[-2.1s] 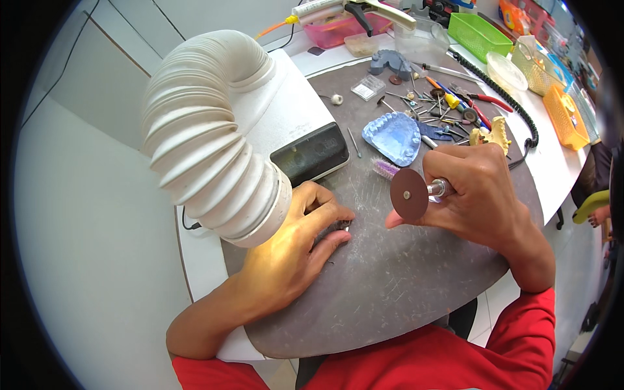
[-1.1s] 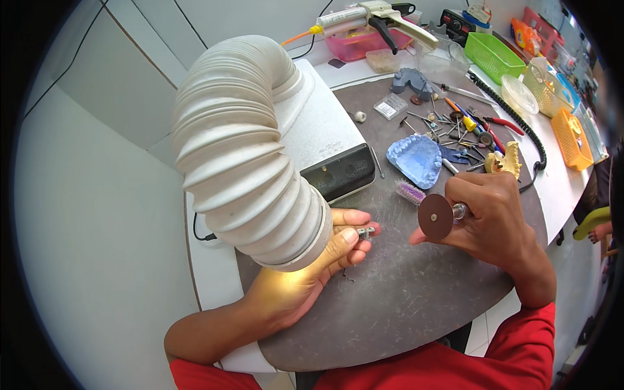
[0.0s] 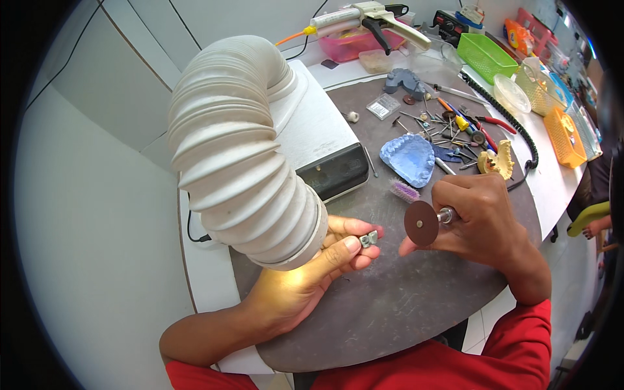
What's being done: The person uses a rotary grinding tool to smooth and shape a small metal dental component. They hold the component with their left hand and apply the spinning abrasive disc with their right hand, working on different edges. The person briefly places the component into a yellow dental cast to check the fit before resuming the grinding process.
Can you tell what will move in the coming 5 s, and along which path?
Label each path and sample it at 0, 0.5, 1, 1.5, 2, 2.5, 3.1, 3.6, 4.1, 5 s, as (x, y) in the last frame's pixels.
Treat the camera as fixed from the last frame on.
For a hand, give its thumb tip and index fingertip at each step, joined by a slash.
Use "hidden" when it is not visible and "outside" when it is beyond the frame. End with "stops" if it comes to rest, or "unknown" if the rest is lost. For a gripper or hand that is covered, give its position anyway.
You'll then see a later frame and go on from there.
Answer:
rotary grinding tool with brown disc: (445, 216) (429, 230) (425, 229) (424, 230) (424, 232) (424, 234) (425, 227) stops
small metal dental component: (369, 239) (380, 250) stops
left hand: (354, 242)/(366, 226) (362, 249)/(372, 241) (363, 251)/(373, 246) (366, 251)/(376, 246) stops
right hand: (411, 242)/(444, 215) (396, 263)/(440, 226) (396, 258)/(442, 228) (394, 258)/(442, 229) (394, 258)/(440, 229) (394, 257)/(438, 227) (393, 257)/(438, 226) stops

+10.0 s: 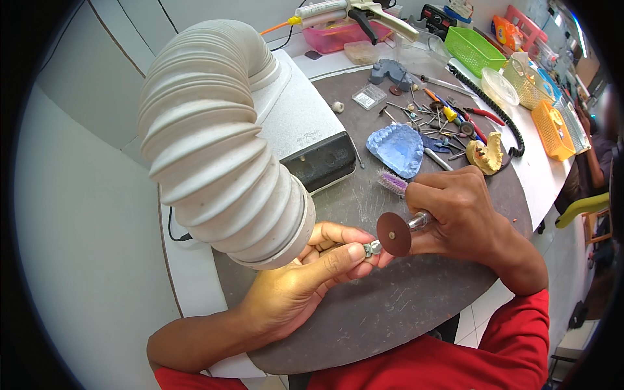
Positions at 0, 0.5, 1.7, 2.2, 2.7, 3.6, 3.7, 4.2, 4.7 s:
right hand: (386, 250)/(429, 215) (385, 251)/(428, 216) (383, 262)/(430, 219) stops

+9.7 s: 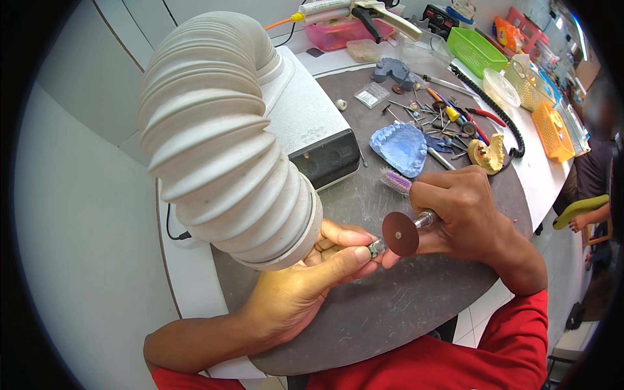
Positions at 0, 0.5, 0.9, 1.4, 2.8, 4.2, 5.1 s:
rotary grinding tool with brown disc: (424, 220) (421, 223) (420, 224) (446, 196) (447, 191) (513, 150) (430, 208)
small metal dental component: (376, 248) (377, 249) (376, 249) (363, 230) (356, 229) (355, 228) (374, 235)
yellow dental cast: (487, 154) (487, 154) (487, 154) (487, 154) (487, 154) (492, 155) (406, 231)
left hand: (359, 251)/(367, 241) (361, 253)/(367, 241) (360, 253)/(367, 242) (346, 240)/(352, 233) (354, 241)/(360, 222) (350, 240)/(358, 205) (366, 248)/(370, 231)
right hand: (388, 253)/(431, 216) (388, 255)/(431, 218) (388, 255)/(430, 218) (401, 234)/(444, 199) (411, 215)/(444, 194) (487, 171)/(499, 132) (411, 254)/(401, 179)

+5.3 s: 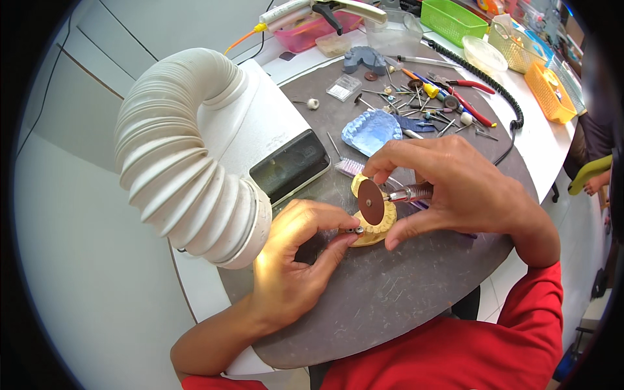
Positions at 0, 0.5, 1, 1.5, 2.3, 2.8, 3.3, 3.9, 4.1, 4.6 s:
rotary grinding tool with brown disc: (409, 193) (414, 188) (423, 186) (431, 191) (408, 222) (405, 224) (405, 223) (418, 207) (411, 214) (410, 217)
small metal dental component: (356, 230) (354, 231) (354, 240) (358, 246) (357, 250) (355, 252) (356, 248) (353, 237) (356, 241) (358, 246)
yellow dental cast: (378, 221) (379, 222) (373, 217) (371, 220) (375, 214) (373, 216) (373, 213) (361, 204) stops
purple and clear toothbrush: (395, 184) (395, 184) (404, 196) (375, 169) (367, 171) stops
left hand: (351, 243)/(351, 224) (352, 244)/(353, 218) (354, 253)/(352, 230) (357, 260)/(350, 239) (355, 262)/(348, 247) (352, 261)/(349, 246) (348, 257)/(348, 245) (340, 246)/(344, 236) (340, 249)/(347, 239) (342, 250)/(352, 242)
right hand: (393, 242)/(379, 172) (394, 238)/(387, 171) (422, 210)/(427, 184) (409, 216)/(396, 169) (399, 243)/(355, 180) (399, 243)/(354, 182) (399, 242)/(356, 177) (389, 248)/(424, 200) (380, 250)/(417, 204) (380, 244)/(421, 207)

